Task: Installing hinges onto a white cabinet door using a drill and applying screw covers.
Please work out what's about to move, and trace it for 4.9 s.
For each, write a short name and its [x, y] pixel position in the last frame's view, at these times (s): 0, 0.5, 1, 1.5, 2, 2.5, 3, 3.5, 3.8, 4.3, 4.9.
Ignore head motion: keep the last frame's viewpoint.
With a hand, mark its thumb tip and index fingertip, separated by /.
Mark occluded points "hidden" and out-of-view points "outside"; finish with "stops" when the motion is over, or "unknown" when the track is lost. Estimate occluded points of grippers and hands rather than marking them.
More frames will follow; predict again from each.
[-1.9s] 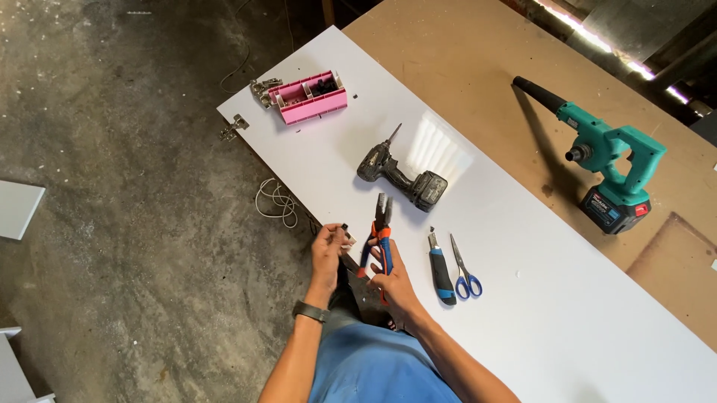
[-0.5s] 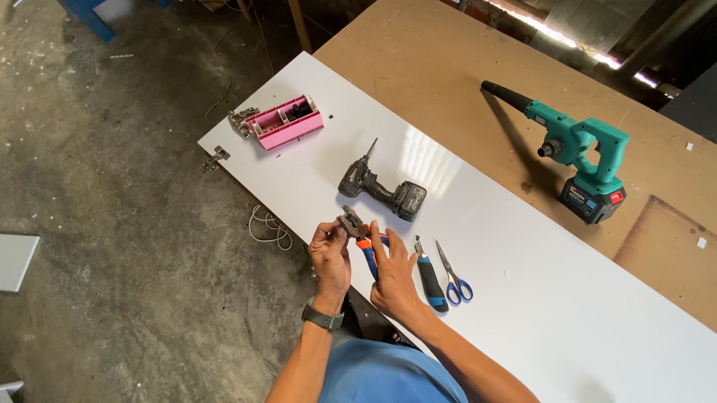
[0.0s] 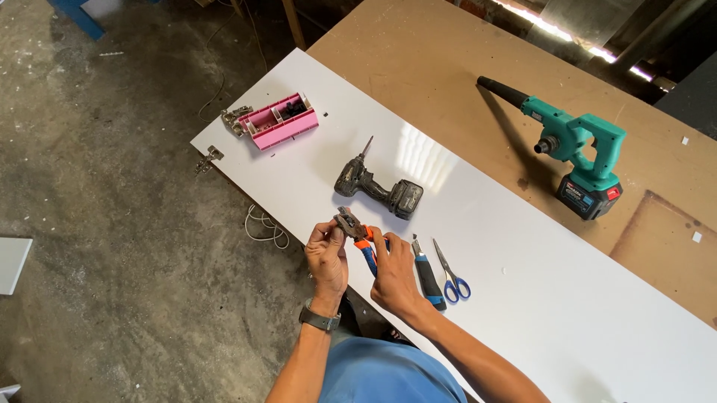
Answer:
orange and blue pliers: [364, 241] [366, 239] [384, 238] [375, 229] [368, 260] [394, 236] [383, 239] [378, 244] [373, 245] stops
small black plastic piece: [337, 222] [341, 221] [332, 220] [343, 232] [342, 223] [336, 225] [343, 221] [351, 216] [350, 221] stops
left hand: [336, 228]/[338, 225] [340, 225]/[345, 217] [325, 221]/[335, 219] [338, 233]/[345, 240] [337, 222]/[347, 225] [338, 228]/[344, 215] [349, 220]/[358, 211] [349, 218]/[352, 212] [354, 224]/[351, 216] [350, 226]/[351, 226] [350, 223]/[351, 220]
right hand: [385, 279]/[374, 227] [387, 274]/[374, 237] [379, 267]/[367, 246] [369, 276]/[363, 229] [393, 301]/[355, 272] [385, 287]/[386, 237] [379, 287]/[379, 240] [378, 294]/[379, 238] [387, 287]/[384, 234] [387, 281]/[383, 233] [378, 297]/[370, 228]

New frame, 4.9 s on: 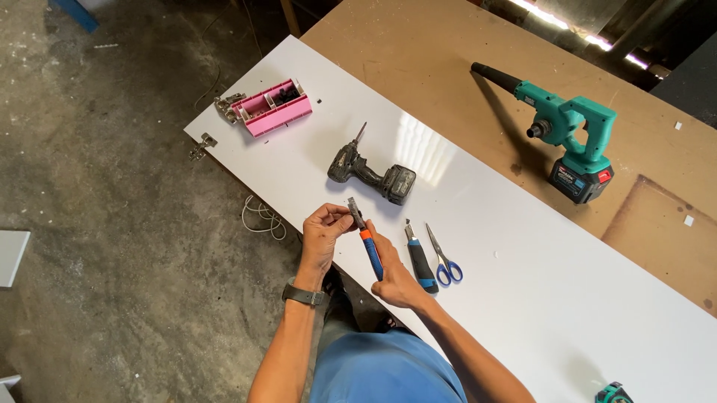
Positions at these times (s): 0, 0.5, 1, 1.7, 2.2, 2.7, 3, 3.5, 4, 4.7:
orange and blue pliers: [366, 236] [366, 235] [366, 236] [364, 242] [386, 234] [380, 217] [383, 206] stops
small black plastic piece: [351, 218] [350, 215] [345, 216] [344, 223] [342, 229] [340, 238] [357, 263] [387, 314] [368, 363] hidden
blue-handled scissors: [443, 260] [443, 260] [443, 260] [443, 260] [443, 260] [443, 260] [443, 260] [443, 260] [473, 278] outside
left hand: [351, 217]/[351, 213] [351, 218]/[345, 216] [344, 219]/[340, 217] [342, 224]/[339, 223] [334, 227]/[342, 222] [334, 234]/[342, 232] [354, 254]/[357, 256] [387, 310]/[394, 315] [367, 353]/[375, 358] outside/[516, 384]
right hand: [379, 290]/[370, 221] [377, 281]/[377, 224] [373, 278]/[375, 223] [374, 279]/[366, 240] [376, 260]/[396, 235] [374, 238]/[394, 214] [362, 263]/[358, 264] [414, 322]/[412, 320] [446, 275]/[458, 266] [558, 385]/[561, 361]

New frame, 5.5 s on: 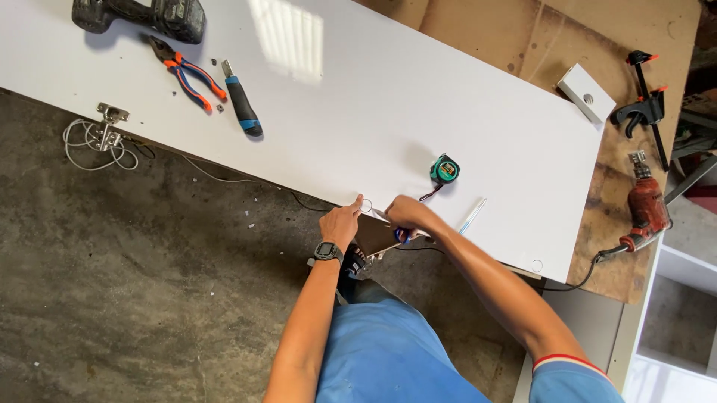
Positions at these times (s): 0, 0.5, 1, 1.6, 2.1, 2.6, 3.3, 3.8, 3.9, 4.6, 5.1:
blue-handled scissors: [394, 226] [401, 229] [412, 225] [407, 219] [408, 216] [406, 197] [401, 187] [397, 181] [401, 168] [386, 181] [412, 177]
left hand: [359, 209]/[361, 199] [361, 207]/[362, 203] [364, 201]/[360, 186] [366, 199]/[358, 181] [366, 199]/[358, 182] [366, 199]/[357, 183] [368, 199]/[360, 190] [366, 203]/[362, 194] [367, 203]/[360, 189] stops
right hand: [390, 218]/[385, 218] [404, 227]/[394, 219] [396, 224]/[385, 221] [386, 218]/[377, 217] [388, 220]/[384, 216] [399, 202]/[395, 202] [381, 197]/[383, 198] [369, 205]/[387, 190] [377, 180]/[384, 183] [378, 185]/[387, 180] [383, 185]/[385, 189]

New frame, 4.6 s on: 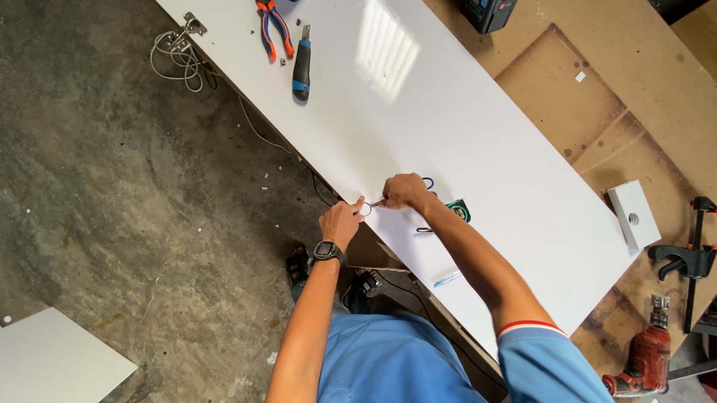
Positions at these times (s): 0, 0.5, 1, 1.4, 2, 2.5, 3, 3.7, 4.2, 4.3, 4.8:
orange and blue pliers: [269, 13] [269, 13] [269, 13] [269, 13] [269, 13] [269, 13] [269, 13] [269, 13] [269, 13] [269, 13] [269, 31]
blue-handled scissors: [387, 200] [412, 209] [425, 219] [384, 229] [415, 213] [376, 235] [375, 239] [394, 234] [394, 195] [397, 185] [397, 196]
small white round cutout: [365, 209] [365, 209] [365, 209] [365, 209] [365, 209] [365, 209] [365, 209] [352, 198] [274, 232] stops
left hand: [361, 217]/[362, 200] [361, 215]/[361, 198] [364, 220]/[361, 193] [358, 214]/[362, 199] [359, 211]/[362, 202] [359, 212]/[363, 202] [351, 217]/[365, 204] [354, 200]/[353, 206] [347, 215]/[349, 204] [334, 197]/[334, 193] [285, 71]/[267, 79]
right hand: [382, 207]/[392, 207] [386, 209]/[387, 214] [393, 210]/[398, 217] [394, 235]/[394, 235] [393, 226]/[394, 226] [380, 232]/[374, 240] [376, 230]/[374, 238] [393, 240]/[397, 230] [395, 205]/[399, 188] [398, 195]/[403, 179] [389, 235]/[393, 221]

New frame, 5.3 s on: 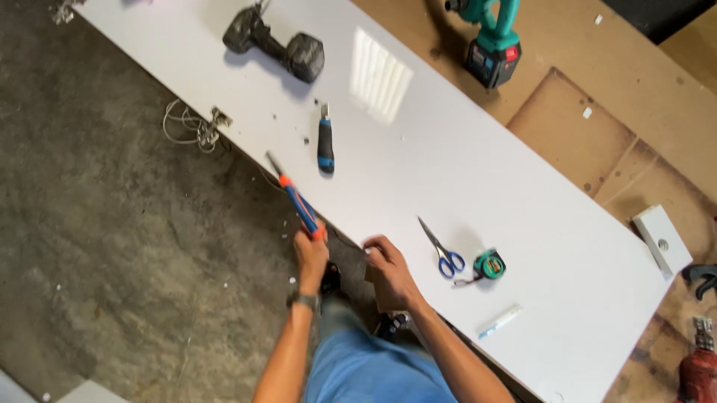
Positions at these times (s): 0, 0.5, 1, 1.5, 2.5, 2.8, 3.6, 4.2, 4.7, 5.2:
orange and blue pliers: [292, 191] [352, 359] [421, 295] [407, 280] [401, 281] [405, 277] [411, 269] [411, 259] [403, 264] [404, 299]
left hand: [319, 224]/[323, 232] [353, 344]/[351, 341] [382, 301]/[369, 283] [403, 300]/[407, 266] [410, 292]/[412, 282] [408, 293]/[409, 271] [411, 285]/[412, 274] [414, 289]/[418, 284] [408, 268]/[406, 249] [412, 291]/[418, 265]
right hand: [368, 252]/[363, 249] [356, 367]/[354, 355] [438, 309]/[430, 282] [426, 279]/[430, 267] [405, 279]/[413, 270] [410, 277]/[416, 267] [415, 274]/[417, 263] [415, 274]/[419, 266] [416, 258]/[419, 256] [420, 266]/[428, 260]

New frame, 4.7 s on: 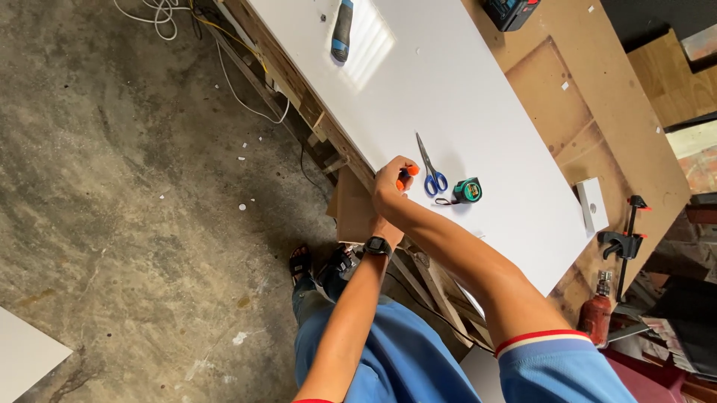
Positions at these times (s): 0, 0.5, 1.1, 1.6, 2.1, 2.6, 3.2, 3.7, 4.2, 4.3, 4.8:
orange and blue pliers: [407, 176] [405, 204] [402, 241] [411, 184] [403, 184] [403, 186] [407, 189] [405, 197] [402, 171] [437, 161] [380, 151]
left hand: [409, 182]/[407, 168] [396, 219]/[404, 196] [338, 240]/[339, 230] [397, 193]/[386, 187] [398, 190]/[390, 191] [396, 192]/[392, 195] [401, 196]/[394, 197] [395, 190]/[385, 190] [396, 192]/[386, 191] [395, 192]/[386, 192] [371, 121]/[384, 133]
right hand: [409, 184]/[411, 184] [413, 190]/[420, 186] [423, 256]/[418, 252] [420, 204]/[418, 198] [397, 201]/[413, 193] [402, 204]/[408, 199] [418, 205]/[409, 205] [419, 220]/[417, 209] [423, 186]/[421, 183] [412, 189]/[412, 176] [390, 180]/[395, 159]

